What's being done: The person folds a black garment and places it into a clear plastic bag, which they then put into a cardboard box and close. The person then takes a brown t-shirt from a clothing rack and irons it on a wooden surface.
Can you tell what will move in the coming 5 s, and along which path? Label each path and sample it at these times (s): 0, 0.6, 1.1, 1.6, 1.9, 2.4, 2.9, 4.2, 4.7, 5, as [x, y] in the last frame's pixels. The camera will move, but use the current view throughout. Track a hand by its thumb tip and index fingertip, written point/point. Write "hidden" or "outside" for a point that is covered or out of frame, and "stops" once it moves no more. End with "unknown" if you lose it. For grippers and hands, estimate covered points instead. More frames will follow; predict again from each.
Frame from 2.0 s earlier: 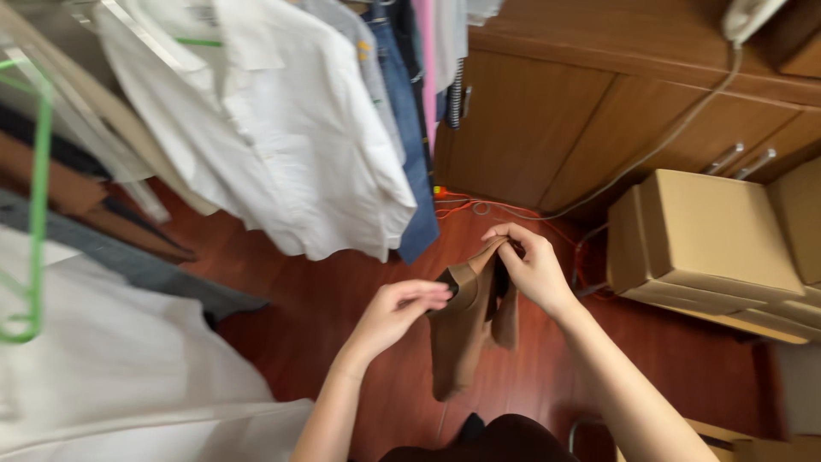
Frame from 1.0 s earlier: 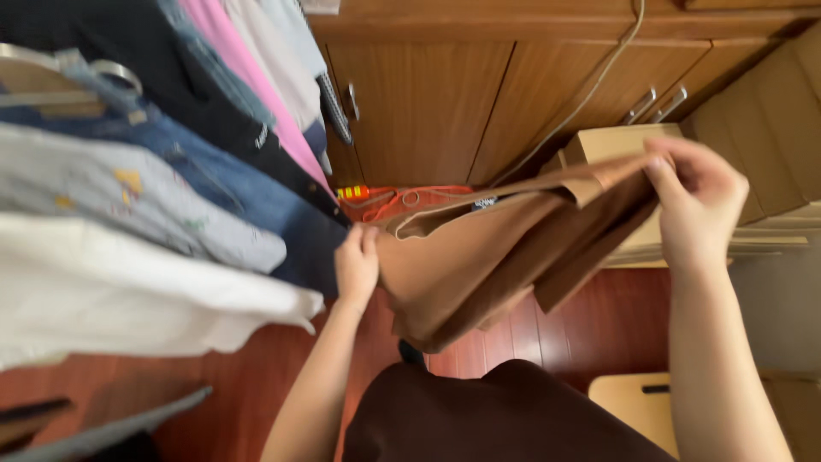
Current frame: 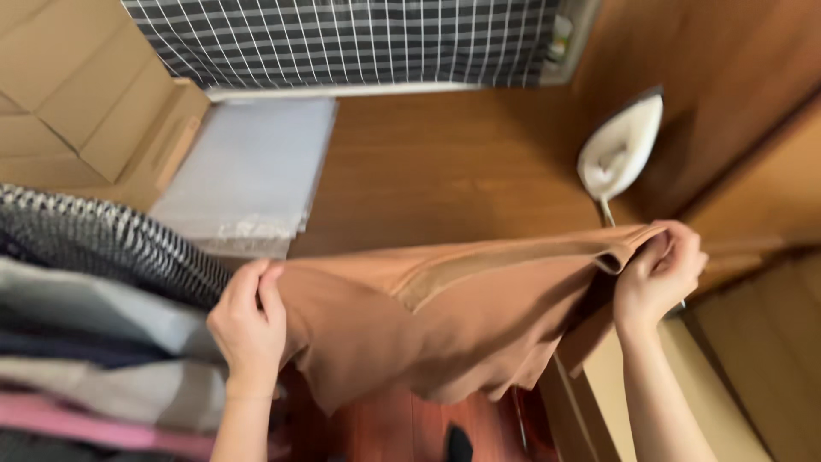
brown t-shirt: [443, 321] [422, 186] [387, 142] [382, 168] [382, 142] [393, 179] [388, 182] [385, 185] stops
left hand: [271, 268]/[270, 265] [275, 127]/[268, 132] [291, 80]/[284, 86] [306, 119]/[298, 124] [357, 114]/[355, 100] [376, 135]/[367, 121] [277, 170]/[245, 154] [338, 184]/[329, 170] [359, 179]/[348, 165] [461, 160]/[455, 144]
right hand: [669, 241]/[658, 231] [544, 91]/[538, 91] [473, 67]/[476, 67] [454, 110]/[458, 107] [432, 131]/[439, 115] [514, 133]/[526, 124] [450, 163]/[457, 149] [520, 216]/[529, 229] [599, 200]/[634, 205] [618, 180]/[636, 178]

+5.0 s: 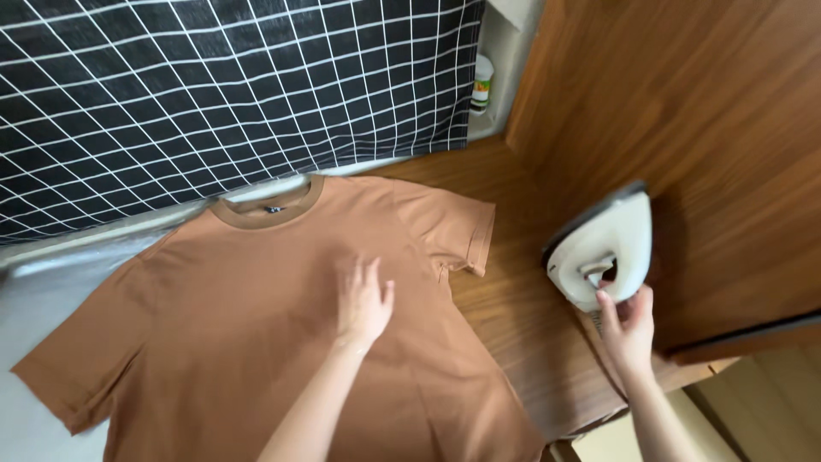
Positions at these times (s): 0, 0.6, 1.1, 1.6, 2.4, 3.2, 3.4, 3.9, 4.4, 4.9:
white clothes iron: [603, 252] [446, 216] [489, 215] [497, 222] [425, 215] [494, 301] [468, 395] outside [169, 385] [175, 291]
left hand: [391, 282]/[378, 259] [398, 250]/[391, 230] [399, 250]/[393, 229] [405, 234]/[403, 228] [445, 202]/[421, 206] [544, 322]/[520, 294] [532, 412]/[517, 359] outside/[334, 428] [133, 380]/[138, 359] [160, 314]/[150, 283]
right hand: [599, 293]/[620, 285] [438, 198]/[443, 186] [486, 193]/[495, 185] [500, 190]/[507, 185] [476, 246]/[471, 231] [549, 261]/[542, 287] [507, 349]/[518, 385] [292, 457]/[305, 423] [139, 368]/[157, 353] [152, 273]/[161, 274]

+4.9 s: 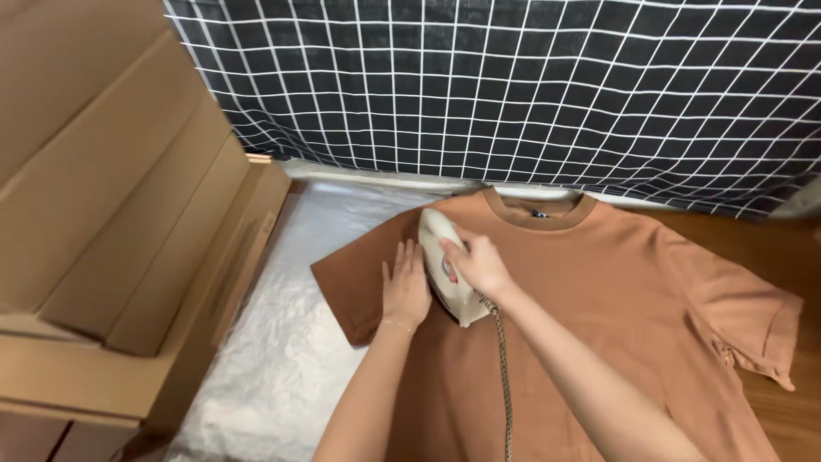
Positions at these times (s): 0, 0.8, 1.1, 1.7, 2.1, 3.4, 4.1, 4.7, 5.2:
white clothes iron: [450, 266] [603, 265] [658, 277] [650, 279] [568, 273] [354, 297] [370, 300] [442, 308] [476, 344]
left hand: [421, 278]/[418, 246] [424, 288]/[418, 258] [418, 286]/[413, 259] [697, 267]/[680, 268] [612, 259]/[586, 256] [356, 264]/[335, 271] [338, 305]/[336, 272] [355, 305]/[350, 291] [393, 337]/[405, 312]
right hand: [443, 244]/[441, 245] [618, 233]/[628, 242] [677, 250]/[683, 266] [681, 315]/[675, 297] [676, 308]/[671, 287] [478, 308]/[471, 284] [361, 300]/[363, 279] [435, 310]/[450, 294] [477, 353]/[486, 339]

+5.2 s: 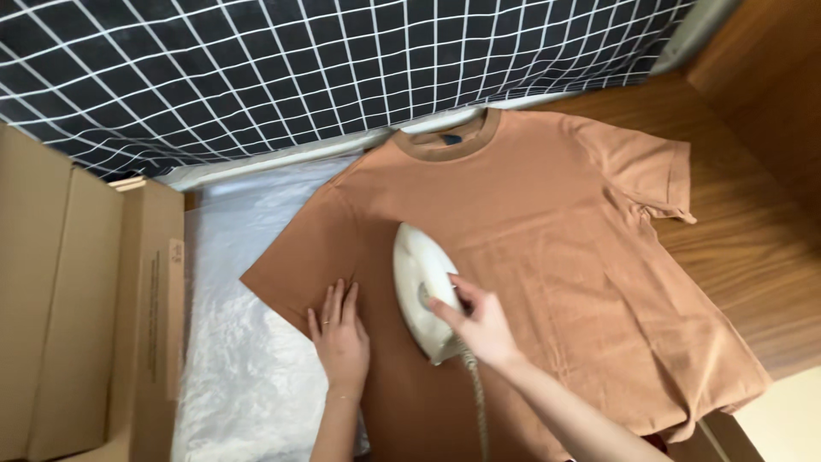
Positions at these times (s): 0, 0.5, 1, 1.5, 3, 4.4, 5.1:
white clothes iron: [428, 291] [606, 250] [627, 251] [617, 247] [402, 383] [735, 314] [775, 275]
left hand: [351, 315]/[354, 287] [347, 316]/[353, 287] [460, 278]/[453, 252] [665, 231]/[639, 235] [373, 416]/[366, 398] [470, 367]/[447, 347] [502, 344]/[479, 323]
right hand: [430, 302]/[435, 284] [627, 252]/[625, 265] [674, 268]/[665, 267] [659, 274]/[652, 263] [398, 376]/[398, 377] [762, 305]/[748, 267] [811, 257]/[798, 228]

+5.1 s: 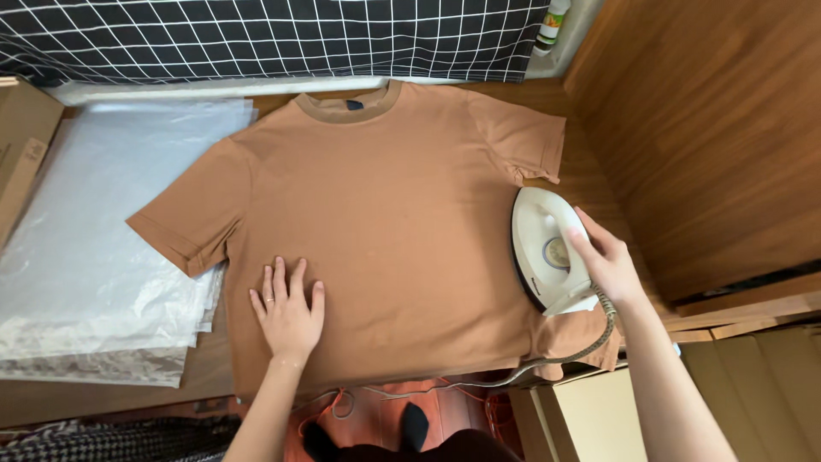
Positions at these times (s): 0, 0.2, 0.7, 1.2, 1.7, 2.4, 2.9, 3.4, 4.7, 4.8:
brown t-shirt: [372, 231] [372, 231] [372, 231] [372, 231] [372, 231] [372, 231] [372, 231] [372, 231] [403, 211] [397, 208]
white clothes iron: [553, 250] [553, 253] [540, 251] [406, 279] [275, 335] [457, 269] [632, 237] [671, 246] [698, 288] [698, 288]
left hand: [319, 286]/[304, 264] [415, 267]/[403, 250] [579, 247]/[559, 247] [408, 269]/[412, 280] [275, 326]/[276, 330] [489, 326]/[477, 276] [367, 301]/[350, 284] [308, 307]/[285, 284] [264, 188]/[264, 182] [259, 178]/[261, 172]
right hand: [568, 230]/[575, 209] [605, 255]/[582, 264] [595, 269]/[576, 289] [560, 274]/[556, 266] [564, 275]/[560, 267] [458, 286]/[461, 277] [623, 285]/[627, 272] [640, 280]/[656, 277] [529, 181]/[542, 195] [522, 173]/[533, 190]

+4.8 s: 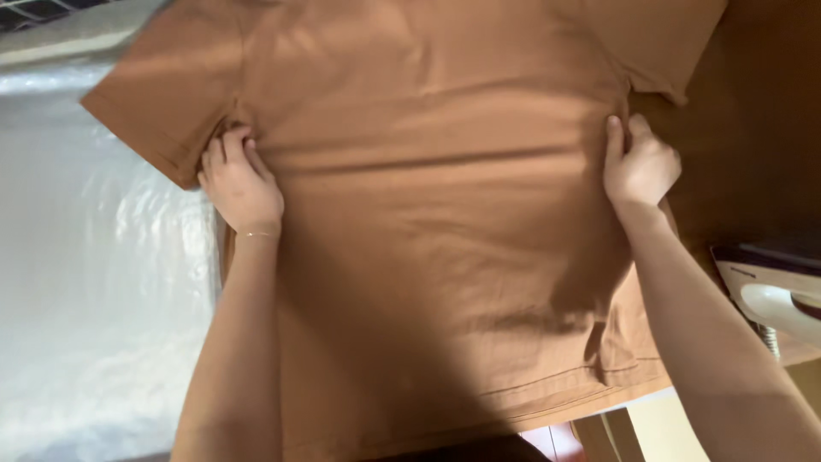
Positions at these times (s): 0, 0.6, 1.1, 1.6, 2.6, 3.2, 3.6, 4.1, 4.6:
brown t-shirt: [436, 173] [456, 147] [451, 133] [546, 191] [615, 223] [605, 223] [596, 232] [593, 240] [547, 215]
left hand: [247, 145]/[249, 135] [311, 65]/[289, 42] [253, 234]/[240, 215] [276, 333]/[251, 321] [244, 409]/[253, 366] [226, 388]/[226, 373] [246, 382]/[238, 366] [250, 376]/[254, 375] [261, 391]/[235, 367]
right hand: [616, 120]/[627, 143] [687, 106]/[696, 129] [705, 271]/[713, 281] [721, 330]/[757, 367] [758, 374]/[740, 336] [769, 352]/[753, 313] [692, 374]/[728, 328] [679, 360]/[676, 336] [753, 367]/[751, 308]

